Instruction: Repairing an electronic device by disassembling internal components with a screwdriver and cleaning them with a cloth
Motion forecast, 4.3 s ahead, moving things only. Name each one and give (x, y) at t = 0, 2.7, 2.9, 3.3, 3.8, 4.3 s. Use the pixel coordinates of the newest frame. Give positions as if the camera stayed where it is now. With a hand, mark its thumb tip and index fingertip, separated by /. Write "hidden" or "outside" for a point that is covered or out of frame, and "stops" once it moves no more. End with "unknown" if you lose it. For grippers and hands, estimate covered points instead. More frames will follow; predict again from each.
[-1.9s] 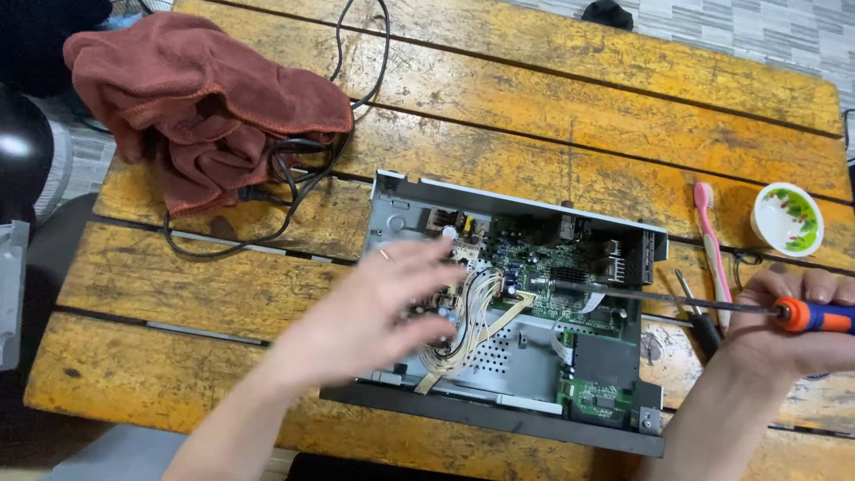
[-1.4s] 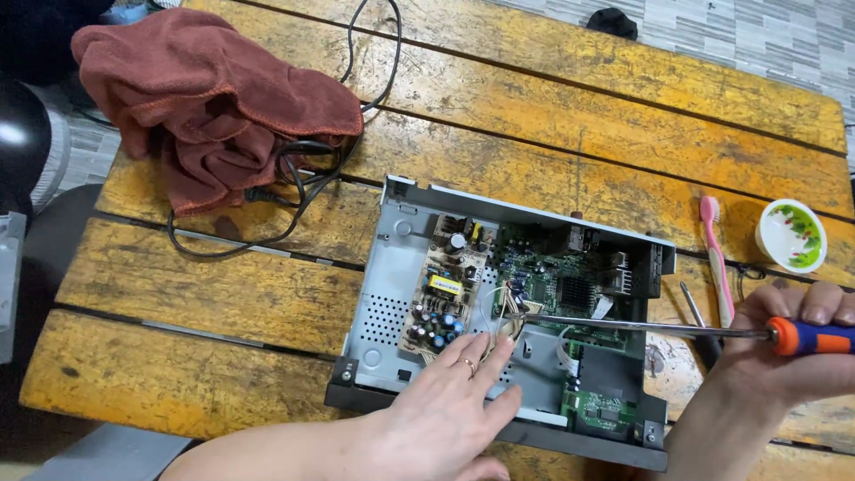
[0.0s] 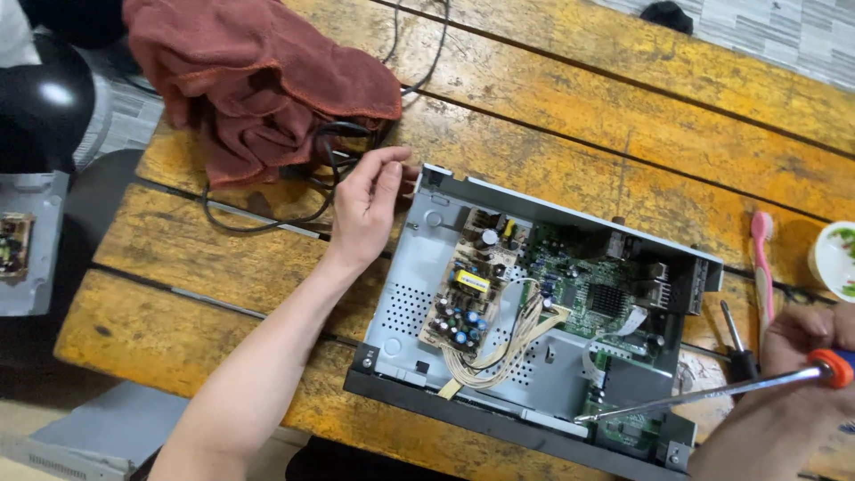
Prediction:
orange and blue screwdriver: (826, 369) hidden (691, 394) (674, 387) stops
left hand: (395, 166)/(408, 153) (421, 223)/(421, 230) (427, 220)/(420, 225) (421, 220)/(421, 216) stops

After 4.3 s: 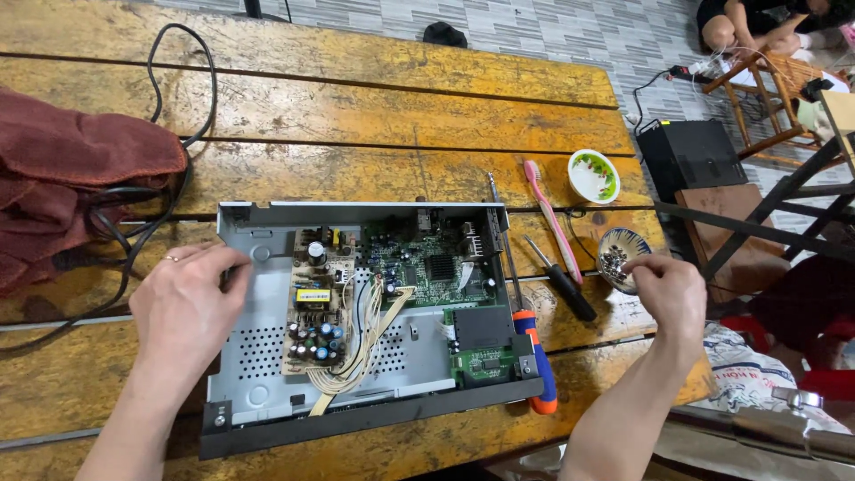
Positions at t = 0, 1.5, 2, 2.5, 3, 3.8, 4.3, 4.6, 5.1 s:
orange and blue screwdriver: (524, 319) (524, 319) (524, 319) (524, 319) (524, 319) (533, 320) (544, 289) (552, 267) (568, 221)
small metal screw: hidden hidden hidden (196, 304) (265, 295) (264, 250) (272, 258) stops
left hand: (245, 264)/(245, 264) (246, 267)/(247, 266) (247, 264)/(241, 263) (207, 297)/(239, 278) (265, 300)/(263, 289) (261, 256)/(261, 250) (269, 260)/(270, 248) (279, 266)/(271, 255) (268, 270)/(269, 260)
right hand: (643, 275)/(621, 271) (629, 275)/(626, 269) (632, 247)/(634, 247) (218, 314)/(213, 313) (312, 307)/(276, 278) (539, 396)/(556, 354) unknown

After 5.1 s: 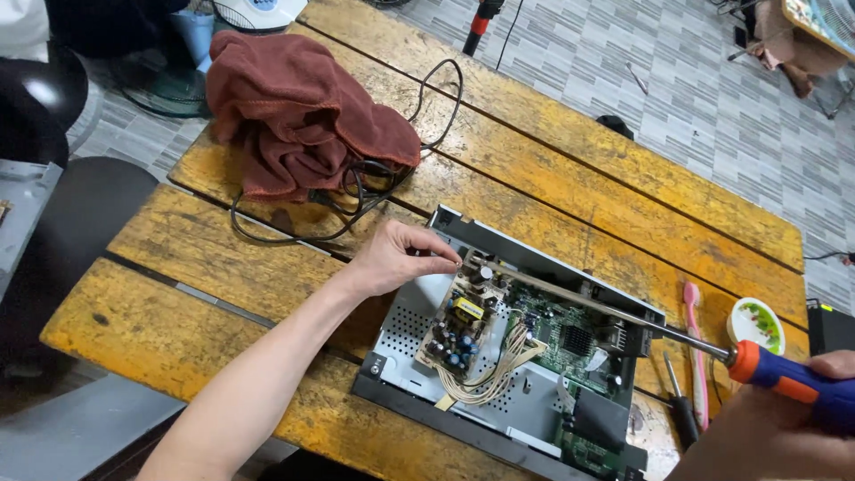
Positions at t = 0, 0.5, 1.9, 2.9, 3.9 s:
orange and blue screwdriver: (743, 361) (723, 347) (660, 218) (563, 191) (547, 190)
small metal screw: (462, 265) (460, 260) (454, 263) (438, 254) (435, 254)
left hand: (456, 270)/(459, 262) (454, 266)/(458, 257) (453, 271)/(454, 261) (436, 253)/(455, 210) (433, 250)/(454, 210)
right hand: (836, 367)/(830, 418) (785, 334)/(811, 387) (737, 144)/(699, 187) (574, 112)/(576, 140) (552, 108)/(556, 141)

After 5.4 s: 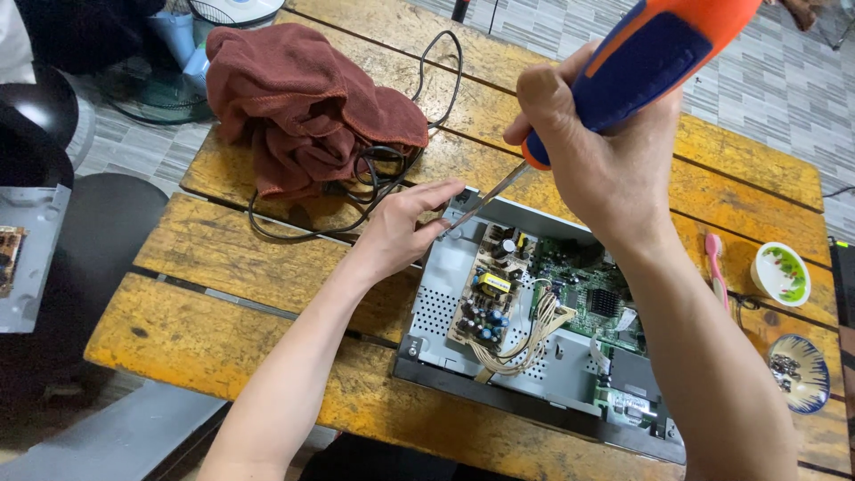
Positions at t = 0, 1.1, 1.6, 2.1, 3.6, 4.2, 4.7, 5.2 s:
orange and blue screwdriver: (537, 152) (522, 122) (522, 118) (532, 130) (533, 107) (498, 67) (508, 106) (507, 112)
left hand: (444, 223)/(464, 182) (463, 216)/(465, 208) (468, 217)/(477, 201) (431, 199)/(453, 168) (421, 210)/(445, 182) (419, 210)/(427, 213) (427, 207)/(452, 180) (426, 208)/(455, 177)
right hand: (529, 68)/(538, 99) (597, 70)/(596, 17) (575, 33)/outside (610, 65)/outside (589, 17)/outside (565, 9)/outside (556, 28)/outside (536, 39)/outside

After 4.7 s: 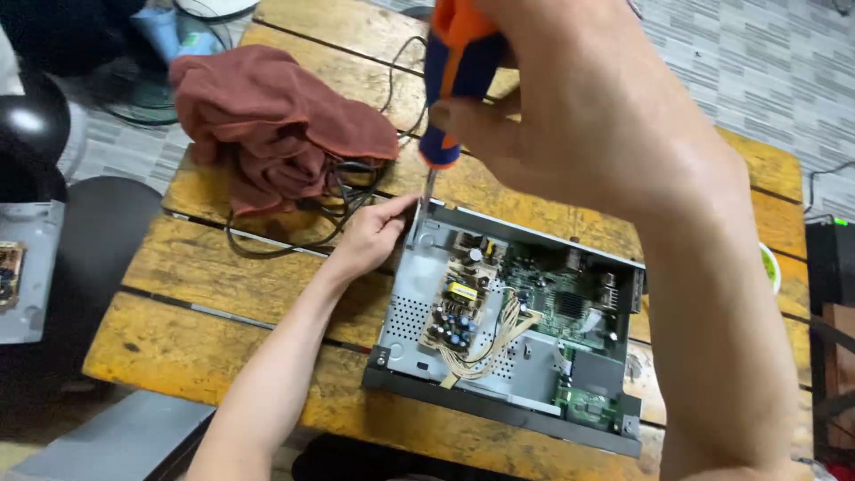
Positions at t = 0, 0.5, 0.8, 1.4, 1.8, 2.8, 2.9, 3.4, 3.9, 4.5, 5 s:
orange and blue screwdriver: (438, 155) (439, 160) (452, 151) (617, 97) outside (640, 358) stops
left hand: (397, 222)/(421, 194) (396, 223)/(423, 192) (396, 222)/(424, 192) (401, 214)/(426, 192) (414, 216)/(420, 193) (415, 211)/(422, 193) (414, 211)/(422, 192) (423, 228)/(422, 194) (423, 221)/(422, 193) (403, 200)/(418, 193) (408, 204)/(419, 192)
right hand: (460, 103)/(448, 12) (445, 110)/(463, 11) (454, 103)/(485, 9) (572, 61)/(611, 44) outside (637, 410)/(664, 395) (633, 409)/(662, 394) (662, 413)/(660, 397) (703, 434)/(676, 408) (724, 462)/(683, 428) (668, 458)/(639, 425)

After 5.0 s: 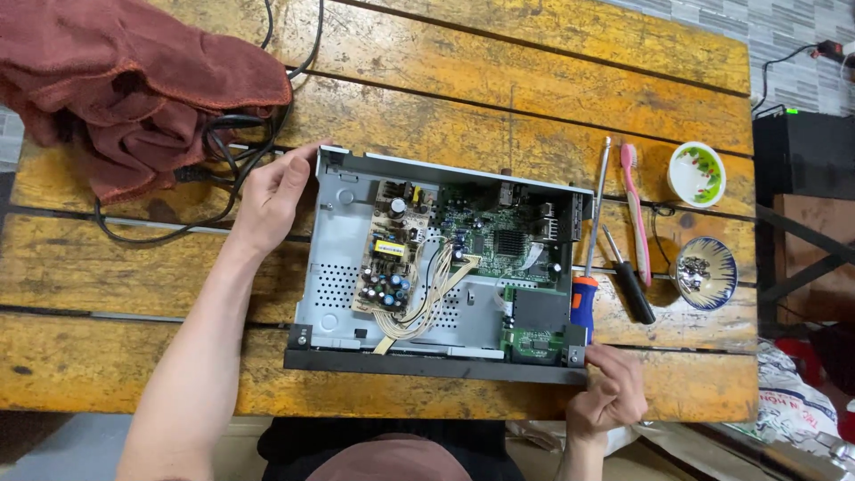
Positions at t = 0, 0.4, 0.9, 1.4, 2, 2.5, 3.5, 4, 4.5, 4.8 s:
open electronic device chassis: (444, 265) (444, 261) (444, 264) (444, 265) (461, 278) stops
dark red cloth: (131, 87) (131, 87) (131, 87) (131, 87) (131, 87) (131, 87) (131, 87) (169, 77) outside (22, 338)
left hand: (303, 159)/(325, 142) (313, 161)/(329, 140) (338, 178)/(334, 143) (335, 172)/(334, 140) (324, 186)/(326, 154) (329, 183)/(329, 147) (269, 154)/(293, 142) (169, 104)/(50, 18) outside outside
right hand: (616, 383)/(590, 352) (576, 380)/(584, 339) (599, 365)/(582, 346) (596, 371)/(583, 345) (595, 372)/(581, 362) (600, 366)/(588, 357) (633, 375)/(589, 343) (633, 372)/(592, 344) unknown

